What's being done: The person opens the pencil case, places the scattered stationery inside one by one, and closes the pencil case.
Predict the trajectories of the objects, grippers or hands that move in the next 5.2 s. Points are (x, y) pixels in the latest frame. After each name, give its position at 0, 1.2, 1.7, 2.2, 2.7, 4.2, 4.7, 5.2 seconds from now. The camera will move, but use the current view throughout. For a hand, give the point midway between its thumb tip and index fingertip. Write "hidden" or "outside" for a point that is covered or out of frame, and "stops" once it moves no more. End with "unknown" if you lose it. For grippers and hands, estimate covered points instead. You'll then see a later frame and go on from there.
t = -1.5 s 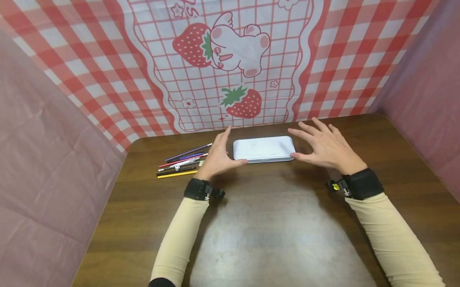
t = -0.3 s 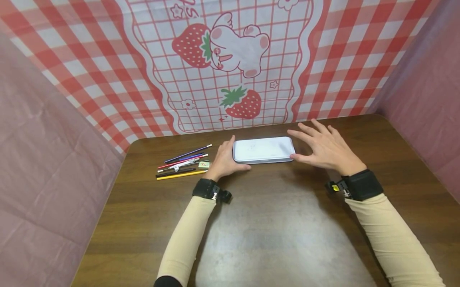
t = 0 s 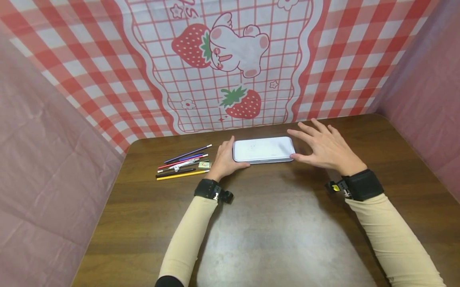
right hand: (294, 145) (292, 139) (280, 145) (270, 151) (268, 151) (262, 156) stops

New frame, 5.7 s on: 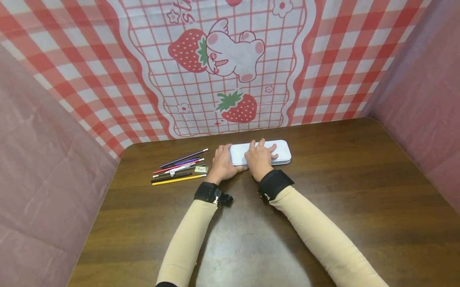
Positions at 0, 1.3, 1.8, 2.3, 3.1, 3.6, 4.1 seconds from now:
right hand: (256, 156) (262, 153) (266, 151) (264, 143) (262, 128) (259, 128) (257, 124)

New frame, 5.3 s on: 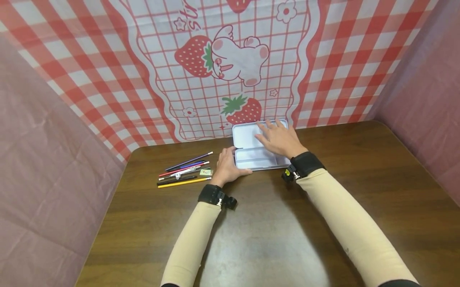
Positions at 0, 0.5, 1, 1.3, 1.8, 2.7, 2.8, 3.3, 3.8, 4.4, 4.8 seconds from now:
right hand: (260, 130) (268, 127) (294, 115) (297, 107) (298, 116) (293, 138) (293, 139) (292, 143) (292, 149) stops

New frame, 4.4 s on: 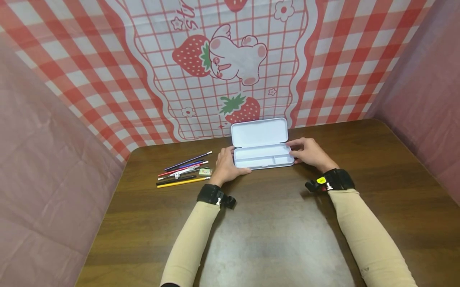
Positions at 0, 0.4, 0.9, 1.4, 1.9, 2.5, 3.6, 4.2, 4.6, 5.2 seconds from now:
left hand: (246, 157) (246, 158) (246, 157) (247, 156) (241, 146) (241, 146) (202, 152) (187, 157) (187, 161) (188, 162)

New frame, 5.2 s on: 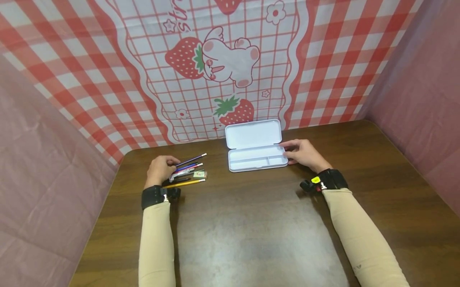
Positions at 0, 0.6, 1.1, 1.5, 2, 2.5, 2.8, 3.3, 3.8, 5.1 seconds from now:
dark purple pencil with white eraser tip: (184, 163) (184, 163) (184, 163) (184, 164) (184, 160) (183, 148) (184, 146) (191, 138) (198, 139) (223, 143)
left hand: (182, 164) (182, 164) (183, 164) (183, 165) (182, 162) (180, 150) (180, 149) (185, 140) (194, 142) (219, 144)

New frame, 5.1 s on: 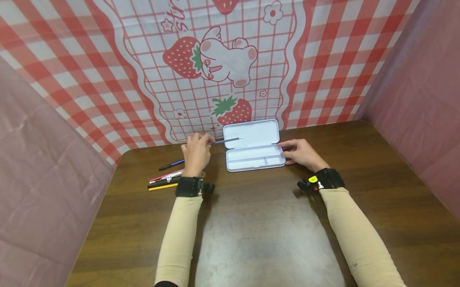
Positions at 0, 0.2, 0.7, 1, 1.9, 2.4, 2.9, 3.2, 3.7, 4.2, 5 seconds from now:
dark purple pencil with white eraser tip: (219, 142) (225, 142) (237, 143) (244, 144) (250, 151) (254, 153) (254, 155) (254, 155) (255, 157) hidden hidden
left hand: (217, 144) (221, 144) (233, 144) (238, 144) (247, 150) (250, 153) (251, 154) (251, 154) (252, 156) (253, 157) (263, 162)

